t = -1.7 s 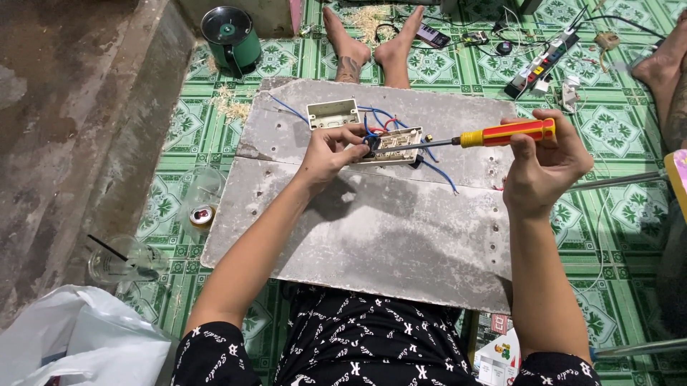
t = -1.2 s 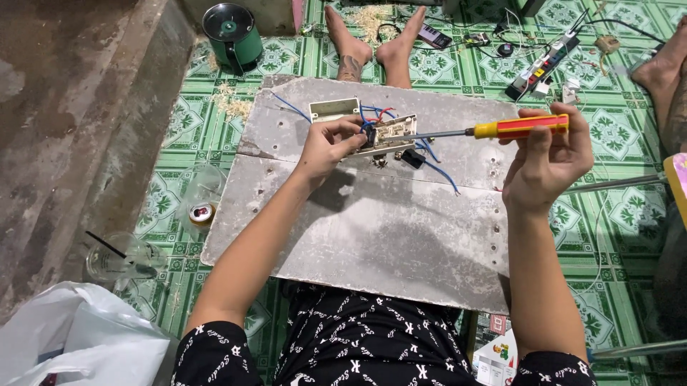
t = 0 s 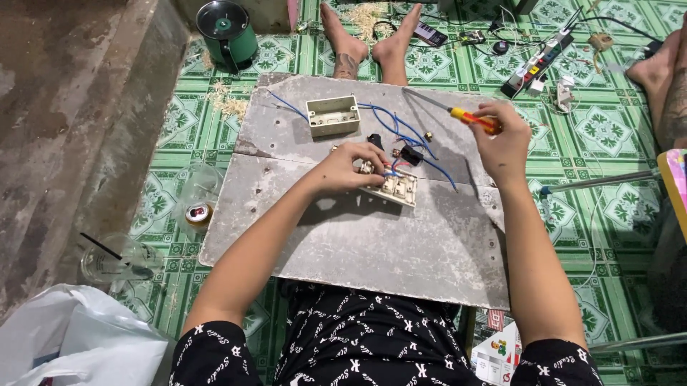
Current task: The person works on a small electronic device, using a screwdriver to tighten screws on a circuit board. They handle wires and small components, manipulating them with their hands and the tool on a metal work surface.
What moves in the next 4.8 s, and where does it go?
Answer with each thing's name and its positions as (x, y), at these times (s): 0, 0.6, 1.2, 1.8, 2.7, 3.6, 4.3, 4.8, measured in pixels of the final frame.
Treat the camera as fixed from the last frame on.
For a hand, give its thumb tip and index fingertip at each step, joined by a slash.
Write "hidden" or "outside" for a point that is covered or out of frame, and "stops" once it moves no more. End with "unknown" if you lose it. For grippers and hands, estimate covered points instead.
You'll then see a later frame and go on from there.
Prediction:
red and yellow screwdriver: (455, 112) (447, 128) stops
left hand: (381, 183)/(383, 175) (381, 191)/(381, 186) (384, 190)/(384, 186) (380, 188)/(379, 186) (379, 189)/(378, 184) (378, 191)/(378, 182) (382, 189)/(379, 186) (381, 189)/(378, 189)
right hand: (468, 123)/(475, 115) (459, 148)/(455, 132) (395, 174)/(392, 164) (382, 189)/(386, 182) (395, 188)/(388, 171) (400, 183)/(396, 180) (393, 189)/(397, 193) (393, 194)/(390, 195)

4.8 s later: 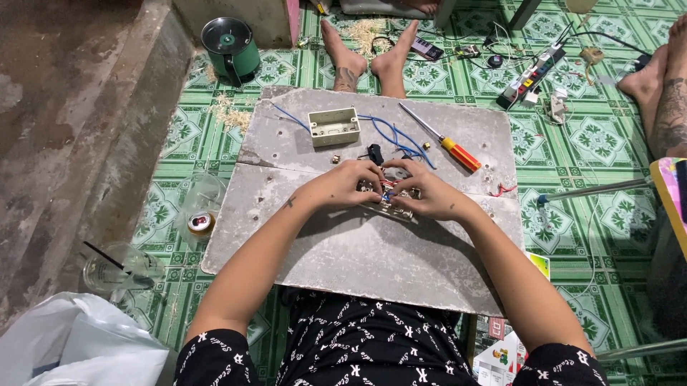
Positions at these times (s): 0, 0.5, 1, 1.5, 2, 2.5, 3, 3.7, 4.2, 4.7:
small black switch module: (375, 153) (375, 153) (375, 153) (375, 153) (375, 153) (375, 153) (375, 153) (369, 156) (378, 137) (378, 143)
small brass terminal: hidden hidden hidden hidden hidden (382, 171) (382, 171) (390, 158) (396, 147) (413, 143)
left hand: (380, 197)/(377, 197) (377, 196)/(375, 197) (375, 194)/(372, 195) (373, 193)/(371, 195) (375, 198)/(372, 194) (386, 205)/(386, 194) (374, 169)/(386, 141) (378, 158)/(382, 155) (384, 133)/(384, 130) (378, 137)/(374, 133)
right hand: (391, 202)/(389, 204) (388, 199)/(383, 200) (386, 196)/(382, 199) (384, 192)/(380, 193) (401, 189)/(399, 184) (405, 176)/(401, 169) (403, 176)/(397, 163) (390, 177)/(387, 169) (396, 153)/(396, 147) (411, 151)/(410, 140)

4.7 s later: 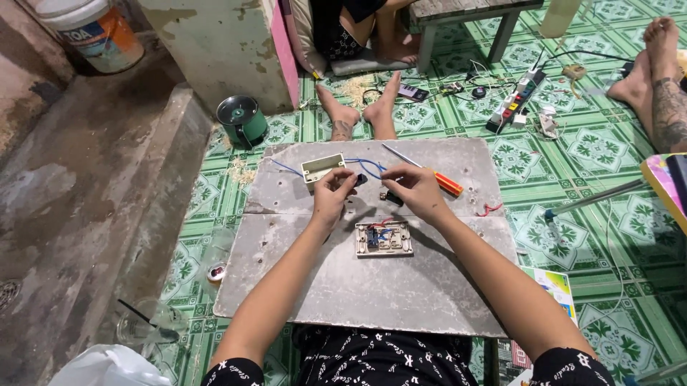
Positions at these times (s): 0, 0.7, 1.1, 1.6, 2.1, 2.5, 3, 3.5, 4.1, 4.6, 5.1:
small black switch module: (359, 180) (365, 184) (366, 185) (368, 188) (369, 190) (369, 189) (371, 189) (370, 190) (371, 189) (373, 193) (370, 195)
left hand: (356, 176)/(353, 172) (362, 180)/(363, 175) (367, 187)/(366, 175) (370, 191)/(370, 178) (371, 194)/(371, 181) (372, 195)/(372, 179) (373, 197)/(373, 179) (375, 199)/(371, 180) (374, 196)/(371, 177) (369, 191)/(377, 177) (367, 187)/(376, 177)
right hand: (383, 183)/(380, 174) (381, 182)/(382, 170) (384, 183)/(388, 172) (386, 182)/(385, 171) (385, 182)/(386, 170) (384, 186)/(385, 172) (384, 189)/(389, 180) (382, 188)/(385, 178) (381, 192)/(383, 183) (380, 192)/(381, 186) (378, 199)/(374, 193)

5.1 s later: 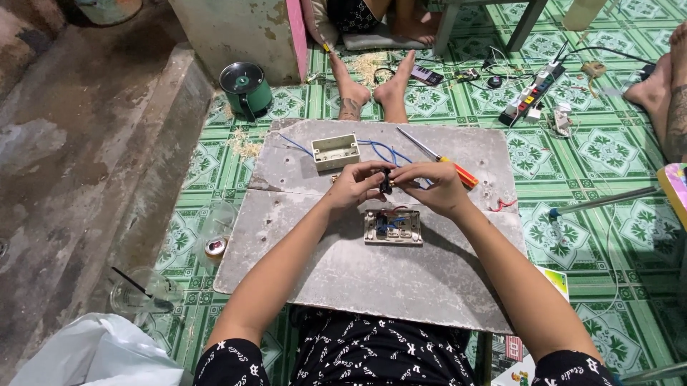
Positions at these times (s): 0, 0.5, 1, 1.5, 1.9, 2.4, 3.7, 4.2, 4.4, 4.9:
left hand: (383, 173)/(393, 163) (385, 173)/(392, 164) (386, 173)/(395, 166) (383, 174)/(393, 165) (377, 166)/(388, 157) (381, 172)/(392, 161) (380, 173)/(391, 169) (382, 171)/(394, 169) (383, 179)/(393, 175) (384, 181)/(396, 180)

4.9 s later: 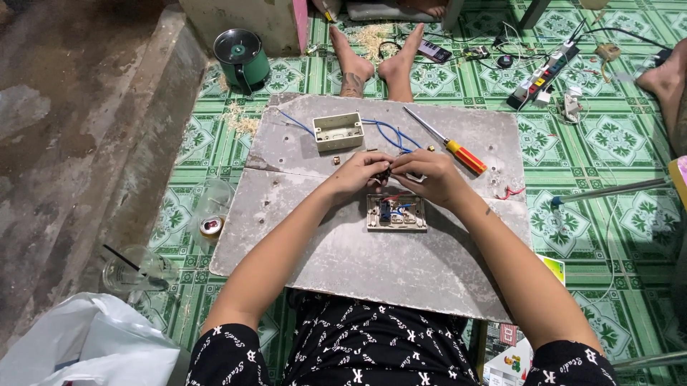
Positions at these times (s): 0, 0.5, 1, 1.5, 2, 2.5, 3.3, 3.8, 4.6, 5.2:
small black switch module: (384, 174) (388, 172) (390, 171) (393, 170) (396, 169) (397, 161) (397, 148) (395, 146) (417, 136) (424, 134)
left hand: (389, 164)/(401, 163) (391, 166)/(402, 163) (393, 170)/(404, 164) (392, 170)/(403, 164) (390, 169)/(402, 160) (387, 159)/(399, 145) (395, 164)/(392, 151) (394, 162)/(393, 151) (381, 238)/(403, 187) (383, 214)/(398, 181)
right hand: (393, 176)/(392, 175) (396, 175)/(393, 168) (398, 177)/(395, 171) (397, 171)/(396, 170) (397, 174)/(394, 164) (404, 170)/(399, 156) (403, 158)/(407, 137) (399, 163)/(401, 132) (417, 153)/(424, 118) (422, 151)/(427, 122)

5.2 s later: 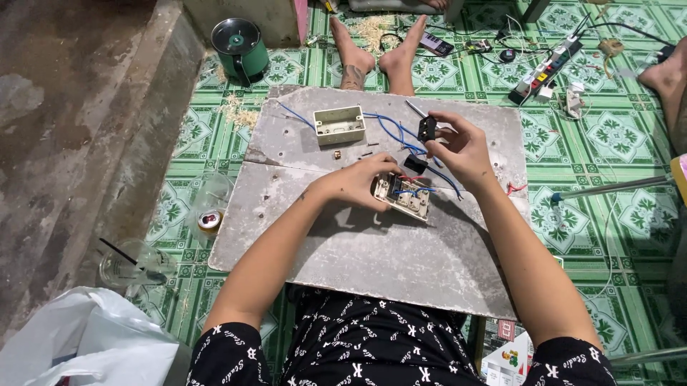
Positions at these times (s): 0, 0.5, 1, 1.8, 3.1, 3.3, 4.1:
cream socket faceplate with wires: (403, 196) (404, 188) (402, 166) (397, 163) (399, 172) stops
small black switch module: (427, 129) (425, 131) (435, 131) (410, 156) (403, 169) stops
left hand: (385, 209)/(400, 176) (388, 202)/(408, 167) (386, 184)/(396, 145) (386, 184)/(392, 144) (389, 192)/(400, 154) (389, 195)/(400, 156) (388, 188)/(398, 152)
right hand: (425, 145)/(431, 116) (425, 151)/(432, 119) (435, 147)/(439, 118) (411, 174)/(411, 141) (407, 182)/(401, 157) stops

